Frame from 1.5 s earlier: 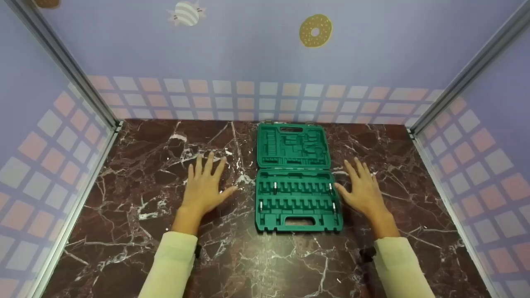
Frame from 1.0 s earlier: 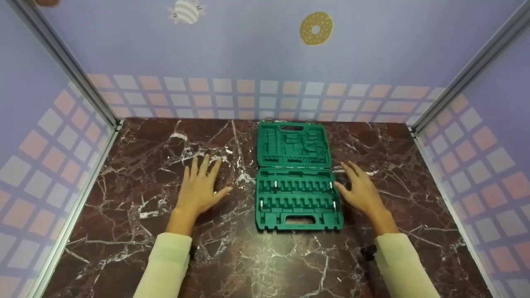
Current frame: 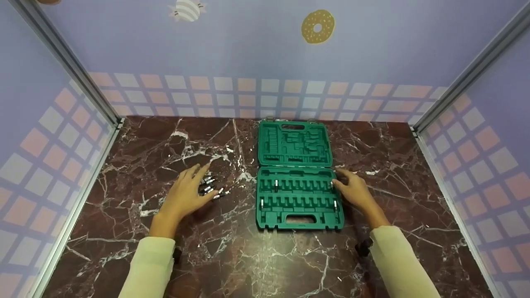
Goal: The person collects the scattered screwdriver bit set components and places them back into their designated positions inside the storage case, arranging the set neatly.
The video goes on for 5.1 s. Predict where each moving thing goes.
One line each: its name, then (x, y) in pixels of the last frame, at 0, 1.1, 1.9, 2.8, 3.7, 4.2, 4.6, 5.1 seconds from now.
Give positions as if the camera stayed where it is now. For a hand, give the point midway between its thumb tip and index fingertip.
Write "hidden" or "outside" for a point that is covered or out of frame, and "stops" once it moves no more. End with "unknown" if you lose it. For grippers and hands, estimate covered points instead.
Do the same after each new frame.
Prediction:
chrome screwdriver bit socket: hidden (191, 202) (191, 202) (193, 201) (201, 197) (211, 192) (225, 188) (243, 185)
left hand: (211, 174) (192, 195) (192, 201) (193, 201) (199, 195) (210, 189) (223, 186) (243, 183)

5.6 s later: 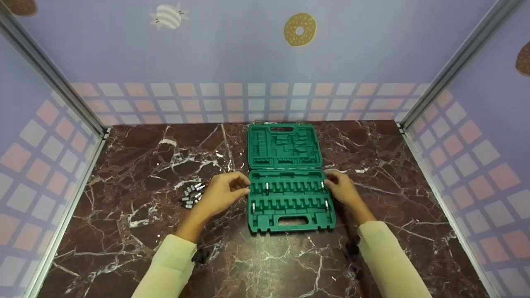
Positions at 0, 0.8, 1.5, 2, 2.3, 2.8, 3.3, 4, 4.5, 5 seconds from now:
chrome screwdriver bit socket: (248, 188) (281, 191) (299, 194) (312, 198) (316, 199) stops
left hand: (247, 186) (280, 189) (299, 191) (311, 195) (315, 194) (318, 196) (318, 194) stops

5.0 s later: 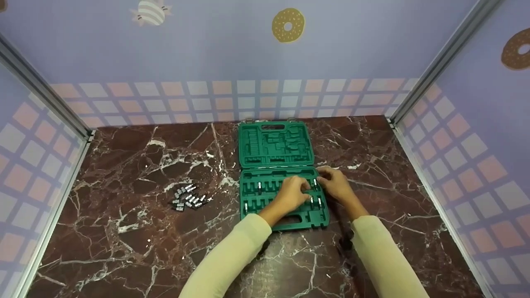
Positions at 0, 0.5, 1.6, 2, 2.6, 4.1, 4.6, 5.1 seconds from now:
chrome screwdriver bit socket: (179, 209) (179, 209) (179, 209) hidden hidden (181, 208) (188, 204) (201, 198)
left hand: (308, 189) (295, 190) (241, 189) (221, 192) (199, 200) (181, 206) (185, 202) (200, 194)

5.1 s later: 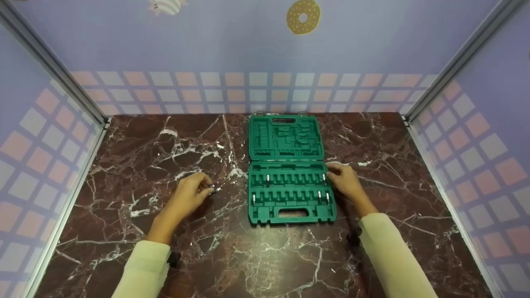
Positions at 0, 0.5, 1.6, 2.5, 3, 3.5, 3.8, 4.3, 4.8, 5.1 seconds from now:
chrome screwdriver bit socket: (210, 187) (228, 183) (271, 181) (302, 187) (311, 192) stops
left hand: (209, 184) (227, 180) (269, 178) (301, 184) (310, 188) (312, 189) (311, 187) stops

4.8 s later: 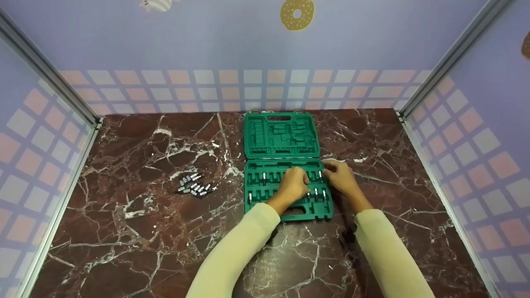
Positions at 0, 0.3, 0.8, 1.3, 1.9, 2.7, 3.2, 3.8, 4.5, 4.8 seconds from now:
left hand: (306, 183) (306, 183) (297, 180) (277, 174) (254, 178) (209, 182) (189, 186) (185, 189) stops

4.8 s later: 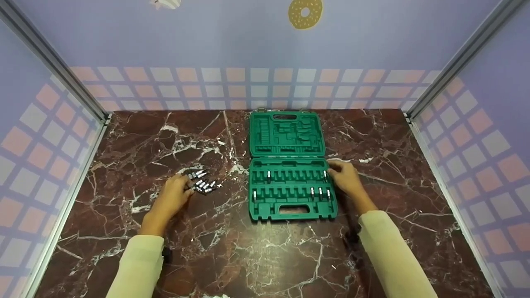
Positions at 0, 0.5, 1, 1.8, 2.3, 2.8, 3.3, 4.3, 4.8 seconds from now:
chrome screwdriver bit socket: (190, 188) (191, 188) (196, 187) (225, 182) (246, 180) (268, 179) (289, 181) (305, 188) (304, 191)
left hand: (189, 186) (189, 186) (194, 184) (222, 180) (243, 177) (266, 175) (287, 178) (303, 185) (304, 187)

